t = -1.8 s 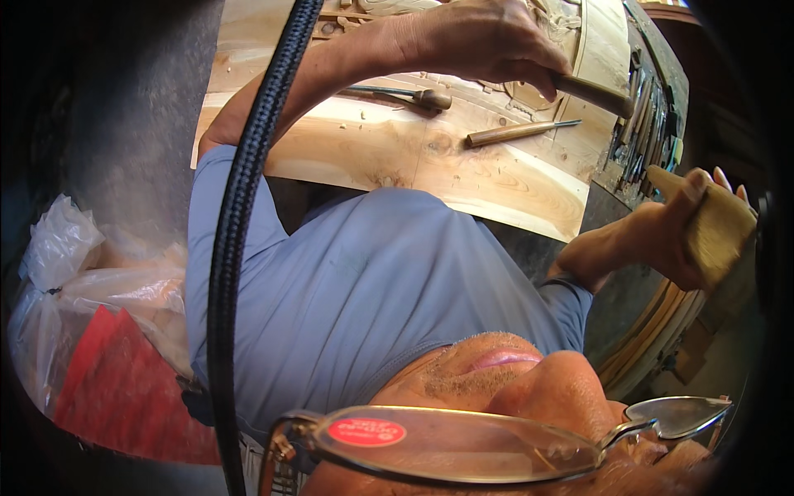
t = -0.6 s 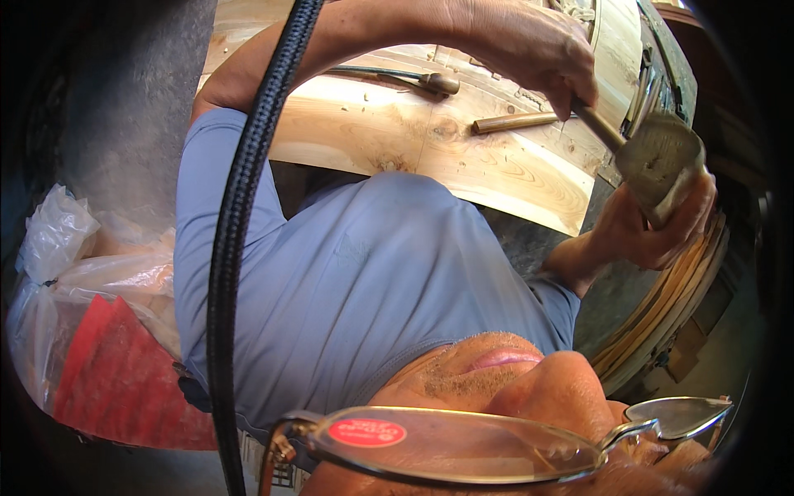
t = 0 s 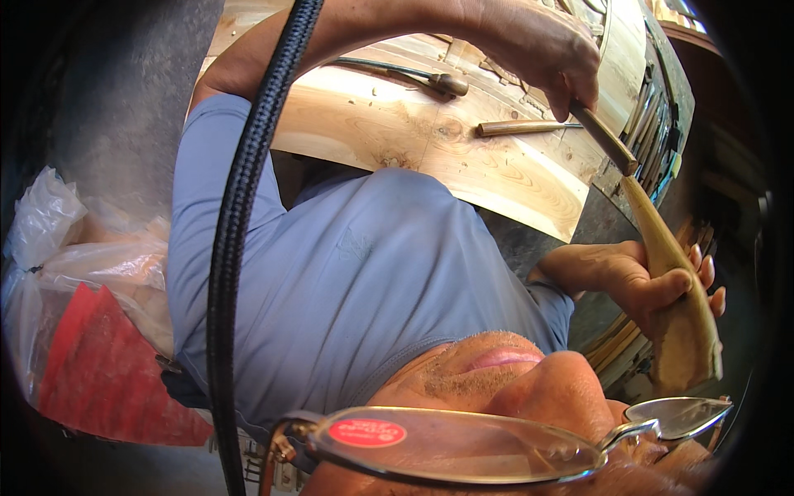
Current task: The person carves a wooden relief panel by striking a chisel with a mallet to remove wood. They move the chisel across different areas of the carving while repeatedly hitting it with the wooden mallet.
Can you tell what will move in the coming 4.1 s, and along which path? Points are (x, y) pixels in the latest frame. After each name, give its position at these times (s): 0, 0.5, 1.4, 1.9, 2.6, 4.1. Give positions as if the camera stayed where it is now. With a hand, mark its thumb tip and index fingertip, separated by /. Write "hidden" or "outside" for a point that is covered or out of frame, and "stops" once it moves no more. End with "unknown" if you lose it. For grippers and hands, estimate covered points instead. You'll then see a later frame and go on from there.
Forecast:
wooden mallet: (676, 291) (644, 181) (686, 259) (663, 218) (662, 204) (653, 266)
carving chisel with dark wooden handle: (587, 119) (583, 115) (573, 27) (545, 27) (543, 27) (612, 158)
left hand: (562, 120)/(567, 112) (559, 114)/(566, 104) (567, 45)/(590, 31) (538, 47)/(558, 32) (537, 53)/(556, 37) (596, 152)/(604, 153)
right hand: (687, 256)/(717, 288) (644, 159)/(703, 198) (680, 197)/(699, 223) (660, 181)/(673, 196) (658, 172)/(676, 189) (648, 216)/(676, 267)

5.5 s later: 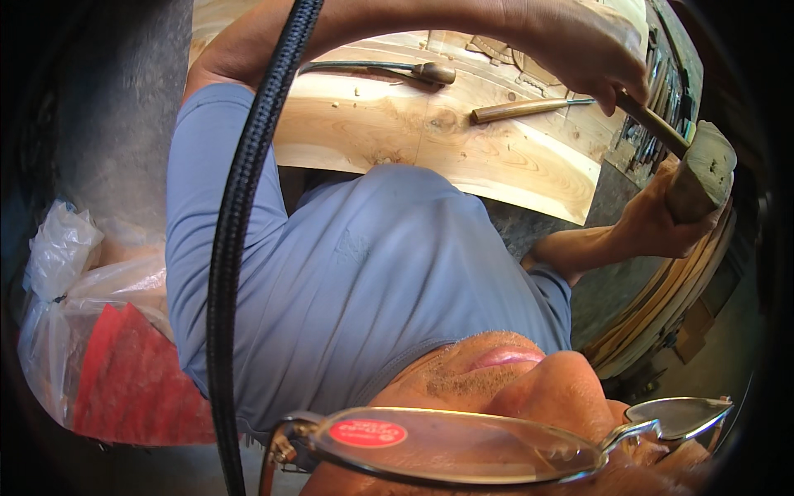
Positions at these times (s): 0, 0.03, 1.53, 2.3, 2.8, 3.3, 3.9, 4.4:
wooden mallet: (701, 176) (701, 177) (704, 139) (699, 122) (688, 115) (664, 108) (654, 132) (670, 166)
carving chisel with dark wooden handle: (633, 108) (633, 109) (620, 84) (606, 45) (592, 55) (569, 49) (569, 69) hidden
left hand: (606, 104)/(611, 97) (608, 106)/(612, 98) (600, 86)/(603, 79) (579, 59)/(581, 40) (571, 67)/(576, 44) (560, 76)/(564, 50) (560, 85)/(562, 60) outside
right hand: (673, 157)/(723, 190) (673, 156)/(723, 188) (681, 122)/(728, 153) (687, 119)/(725, 138) (685, 100)/(723, 117) (684, 105)/(732, 118) (681, 142)/(726, 161) (662, 140)/(688, 164)

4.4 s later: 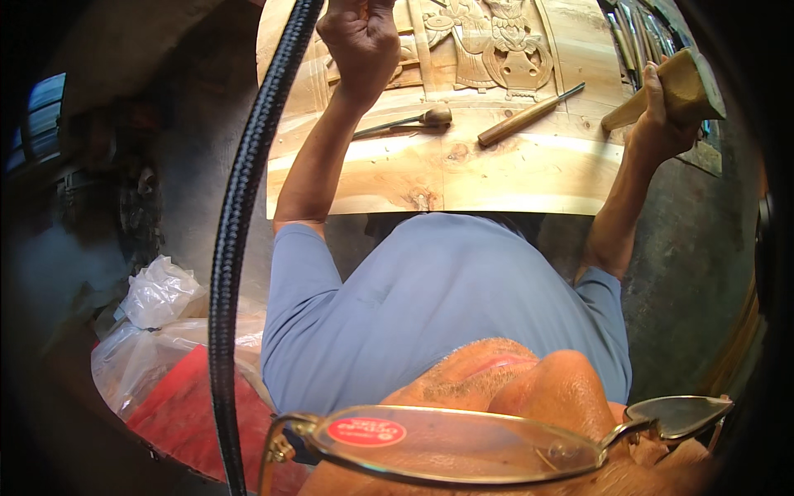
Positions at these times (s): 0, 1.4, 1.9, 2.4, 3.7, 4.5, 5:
wooden mallet: (676, 92) (679, 82) (677, 74) (680, 75) hidden outside hidden
right hand: (651, 70)/(689, 77) (645, 56)/(660, 45) (641, 49)/(659, 38) (641, 49)/(661, 40) unknown

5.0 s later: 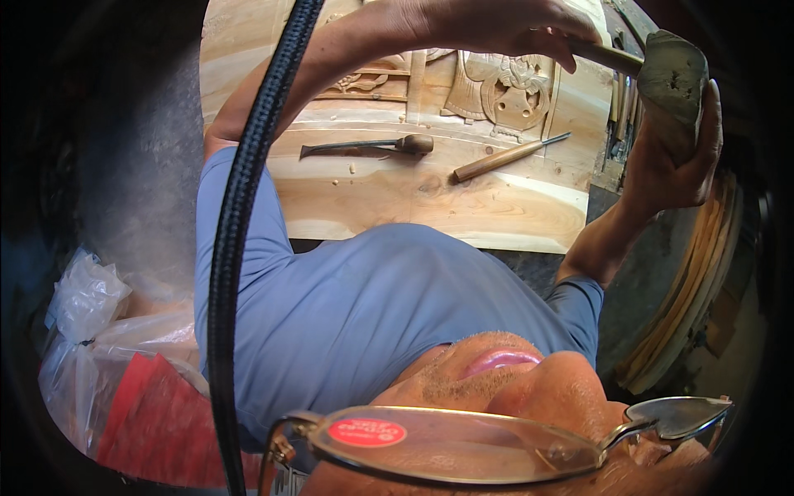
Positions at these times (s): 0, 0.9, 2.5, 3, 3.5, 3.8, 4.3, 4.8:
wooden mallet: (672, 93) (713, 100) hidden hidden (717, 81) (728, 151) (671, 170) (673, 162)
carving chisel with dark wooden handle: (586, 50) (607, 29) hidden hidden (591, 5) outside (390, 1) outside
left hand: (576, 64)/(593, 45) (587, 45)/(594, 26) (578, 19)/(578, 4) (566, 17)/(564, 0) (555, 17)/outside outside outside outside
right hand: (659, 86)/(705, 93) (687, 91)/(732, 114) unknown

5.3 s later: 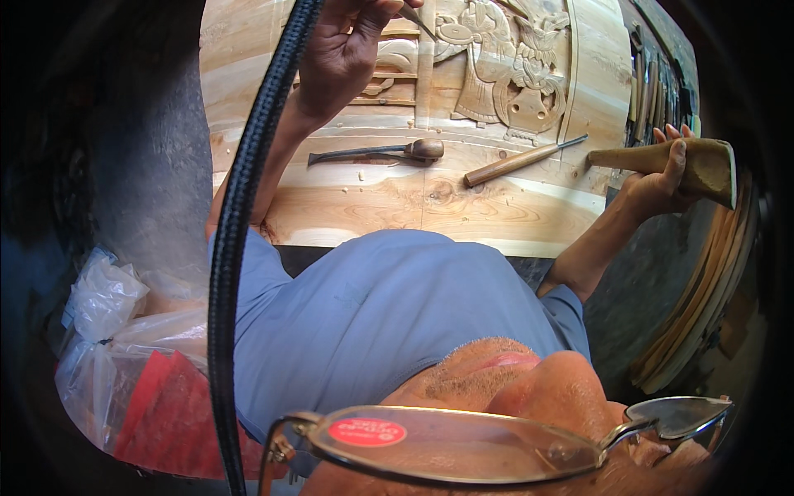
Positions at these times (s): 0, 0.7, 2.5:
carving chisel with dark wooden handle: (409, 14) (406, 14) outside
left hand: (392, 4)/outside (390, 3)/outside (432, 29)/(424, 15)

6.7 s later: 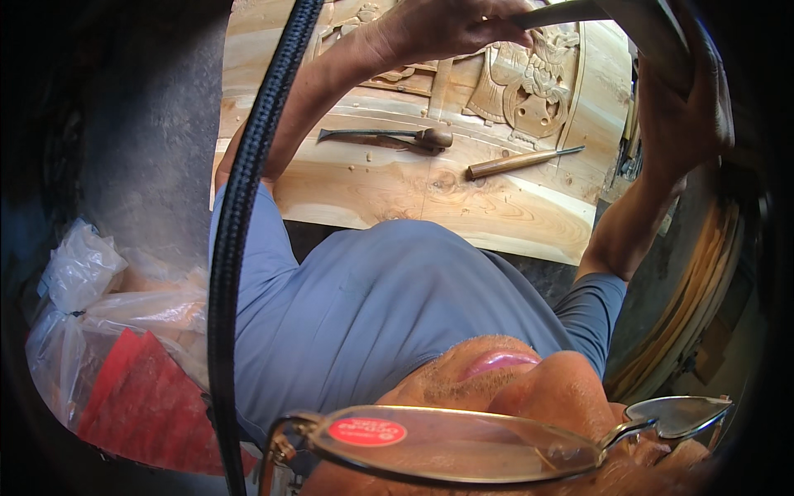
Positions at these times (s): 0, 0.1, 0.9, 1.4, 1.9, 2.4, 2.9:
wooden mallet: hidden (653, 34) (631, 53) (707, 88) (657, 125) (629, 144) (618, 133)
carving chisel with dark wooden handle: (536, 17) (529, 18) (522, 32) (527, 34) (500, 11) (404, 12) (503, 14)
left hand: (526, 40)/(540, 22) (523, 41)/(536, 22) (499, 50)/(525, 33) (491, 56)/(512, 25) (482, 38)/(507, 14) outside outside

